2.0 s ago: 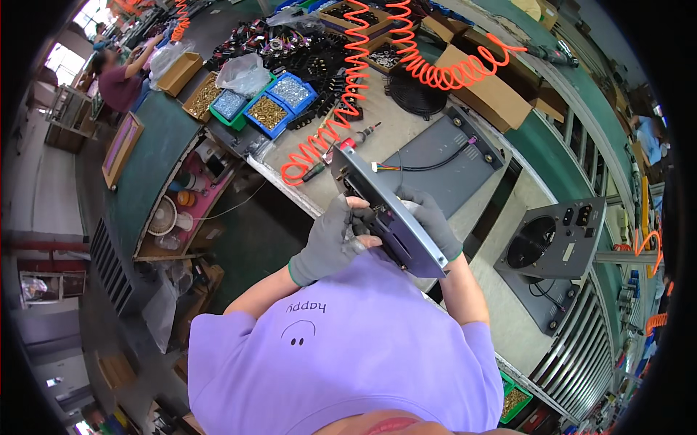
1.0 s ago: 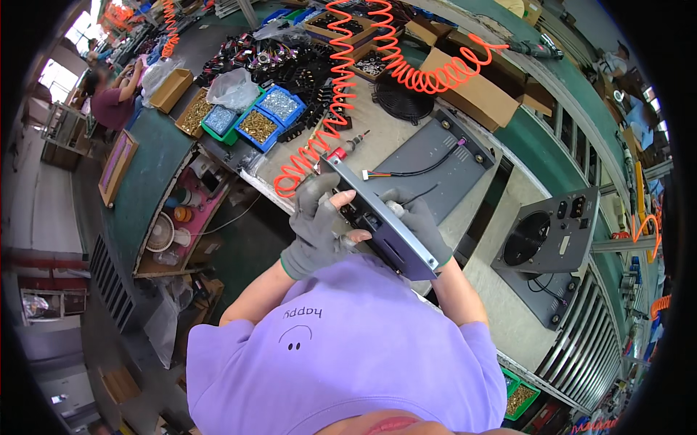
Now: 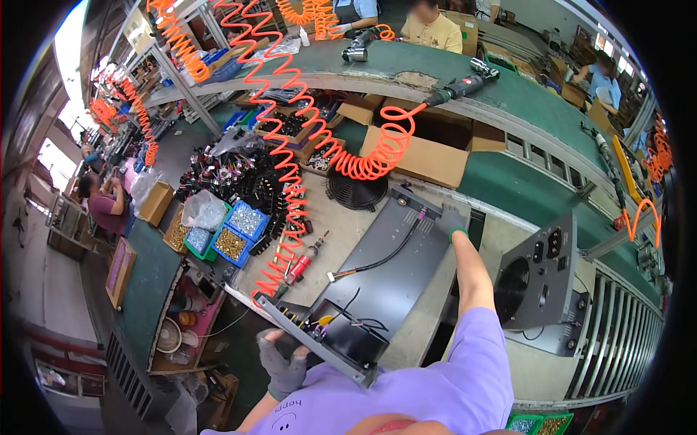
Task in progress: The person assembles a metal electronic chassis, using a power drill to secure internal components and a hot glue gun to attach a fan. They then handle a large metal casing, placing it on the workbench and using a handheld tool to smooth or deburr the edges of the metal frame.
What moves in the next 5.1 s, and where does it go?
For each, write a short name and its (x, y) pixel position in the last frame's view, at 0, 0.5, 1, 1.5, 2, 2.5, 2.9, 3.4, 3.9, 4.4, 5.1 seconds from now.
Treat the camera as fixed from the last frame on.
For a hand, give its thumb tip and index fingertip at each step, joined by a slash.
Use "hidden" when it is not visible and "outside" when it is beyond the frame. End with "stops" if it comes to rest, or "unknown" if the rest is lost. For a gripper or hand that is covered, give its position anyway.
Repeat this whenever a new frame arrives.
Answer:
grey metal chassis with fan and red socket: (372, 281) (374, 287) (388, 270) (422, 266) (419, 257) (421, 247) (413, 271) (399, 278) (394, 275) (396, 275) (399, 275)
blue hot glue gun: hidden hidden hidden outside outside outside outside (311, 409) (305, 390) (310, 390) (310, 393)
left hand: (307, 344)/(284, 336) (284, 331)/(284, 331) (266, 292)/(278, 294) (293, 306)/(302, 309) (306, 321)/(315, 324) (309, 326)/(316, 329) (311, 335)/(324, 341) (316, 339)/(326, 349) stops
right hand: (437, 219)/(444, 201) (465, 237)/(474, 233) (531, 201)/(547, 190) (373, 345)/(387, 337) outside outside outside (277, 422)/(309, 411) (281, 408)/(302, 400) (285, 412)/(312, 402) (287, 411)/(307, 406)

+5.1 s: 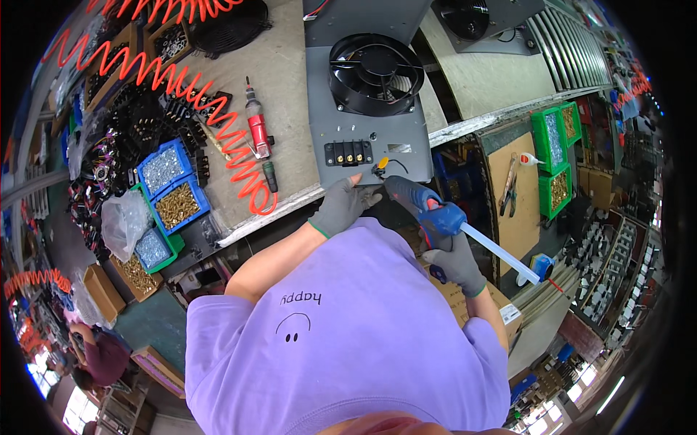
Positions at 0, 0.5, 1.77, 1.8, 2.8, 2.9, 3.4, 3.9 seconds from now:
blue hot glue gun: (430, 211) (433, 209) (370, 132) (369, 132) (401, 174) (403, 182) (412, 207) (410, 210)
left hand: (357, 174)/(373, 171) (357, 174)/(369, 170) (325, 188)/(332, 174) (325, 188)/(331, 174) (322, 187)/(329, 173) stops
right hand: (426, 255)/(428, 231) (428, 253)/(429, 226) (405, 147)/(390, 154) (404, 146)/(389, 154) (415, 212)/(402, 197) (412, 225)/(403, 213) (402, 245)/(397, 233) (399, 246)/(394, 234)

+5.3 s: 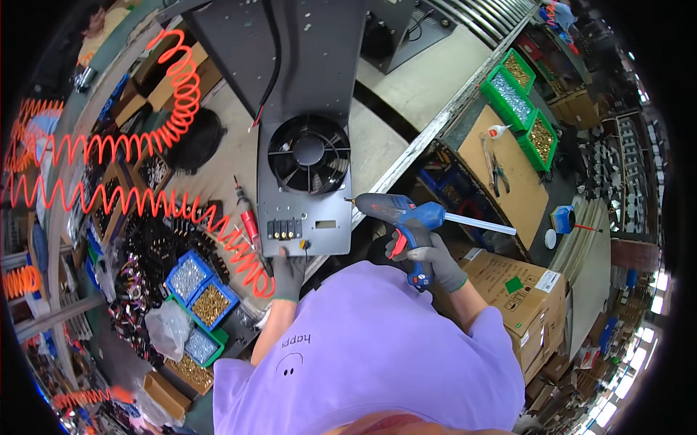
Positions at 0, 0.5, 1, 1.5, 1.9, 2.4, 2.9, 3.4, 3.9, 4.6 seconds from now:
grey metal chassis with fan and red socket: (305, 111) (279, 116) (311, 51) stops
grey L-shaped metal chassis with fan: (397, 30) (397, 30) (397, 24) (364, 43) (377, 50) (413, 61) (439, 67) (435, 68) (436, 70) (438, 80)
blue hot glue gun: (405, 216) (464, 117) (476, 35) (434, 14) (435, 11) (498, 7) outside (475, 88) (422, 62) (407, 72)
left hand: (281, 247)/(286, 236) (275, 264)/(277, 268) outside outside outside (396, 41)/(370, 28) (365, 101)/(374, 105) (351, 110)/(361, 117) (353, 119)/(362, 129) (353, 126)/(360, 132)
right hand: (416, 254)/(399, 237) (483, 149)/(457, 134) (473, 42)/(463, 36) (437, 23)/(437, 24) (444, 21)/(440, 22) (499, 19)/(498, 20) (547, 15)/(541, 12) (500, 114)/(468, 103) (439, 68)/(429, 80) (421, 76)/(421, 87)

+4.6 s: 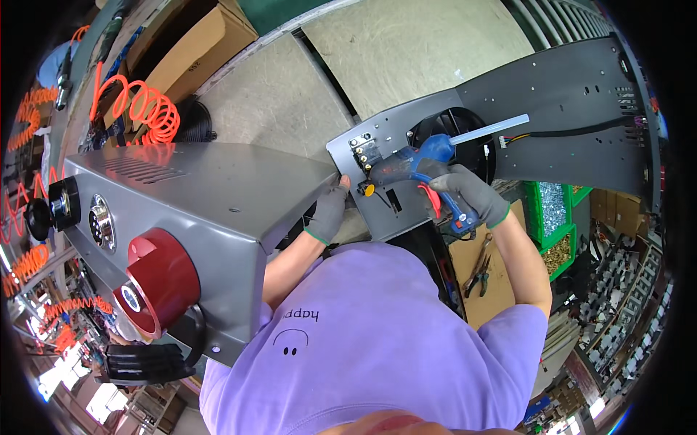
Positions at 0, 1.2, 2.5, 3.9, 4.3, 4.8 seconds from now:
blue hot glue gun: (423, 163) (413, 220) (394, 235) (367, 238) (372, 238) (377, 240)
right hand: (435, 182)/(428, 192) (409, 249)/(401, 238) (391, 272)/(397, 256) (368, 276)/(384, 252) (368, 280)/(386, 253) (378, 276)/(390, 257)

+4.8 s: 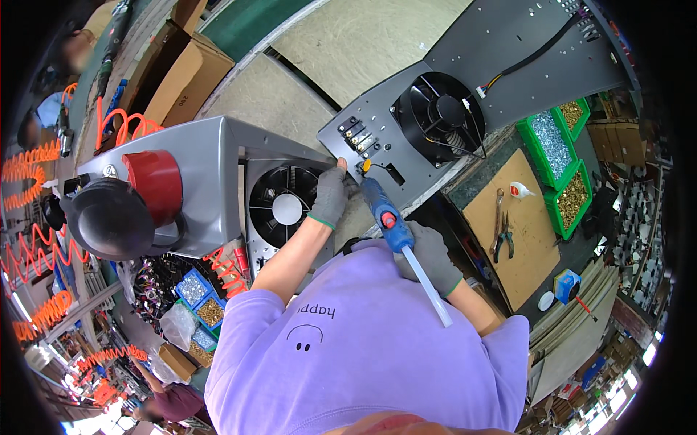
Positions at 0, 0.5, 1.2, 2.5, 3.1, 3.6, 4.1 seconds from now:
grey L-shaped metal chassis with fan: (465, 92) (465, 93) (466, 93) (468, 96) (545, 140) (620, 158) (608, 131)
blue hot glue gun: (387, 215) (389, 217) (394, 210) (433, 197) (533, 274) (537, 256) (533, 268)
left hand: (342, 158)/(353, 162) (340, 159)/(350, 162) (338, 158)/(352, 162) (345, 167)/(349, 161) (383, 160)/(358, 130) (504, 57)/(493, 30) (492, 64)/(483, 25)
right hand: (397, 251)/(404, 230) (399, 251)/(405, 231) (404, 242)/(409, 231) (437, 235)/(433, 210) (530, 280)/(524, 272) (537, 264)/(540, 262) (535, 207)/(536, 200)

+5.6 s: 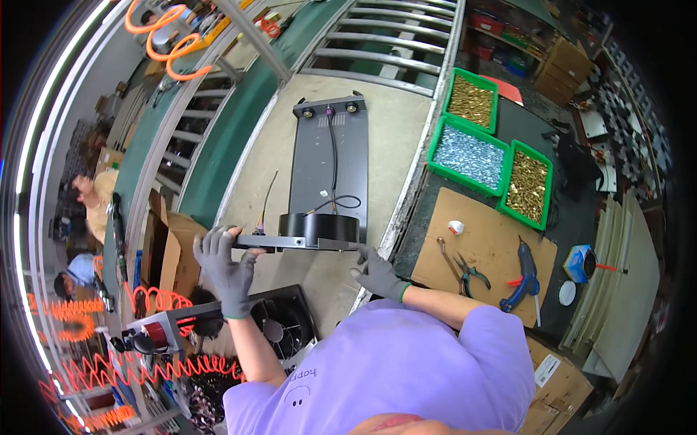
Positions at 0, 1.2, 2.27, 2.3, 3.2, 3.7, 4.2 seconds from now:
grey L-shaped metal chassis with fan: (325, 196) (373, 76) (415, 6) stops
beige rectangular pallet board: (325, 179) (373, 96) (395, 17) stops
beige rectangular pallet board: (634, 277) (634, 277) (634, 277) (634, 277) (629, 314) (640, 274) (549, 197)
left hand: (267, 248)/(234, 230) (353, 50)/(337, 32) (518, 241)/(523, 239) (530, 254)/(535, 252) (620, 346)/(620, 347) unknown
right hand: (352, 273)/(360, 250) (391, 155)/(391, 146) (592, 331)/(590, 326) (599, 338)/(596, 333) (603, 384)/(603, 372) (612, 400)/(617, 393) unknown

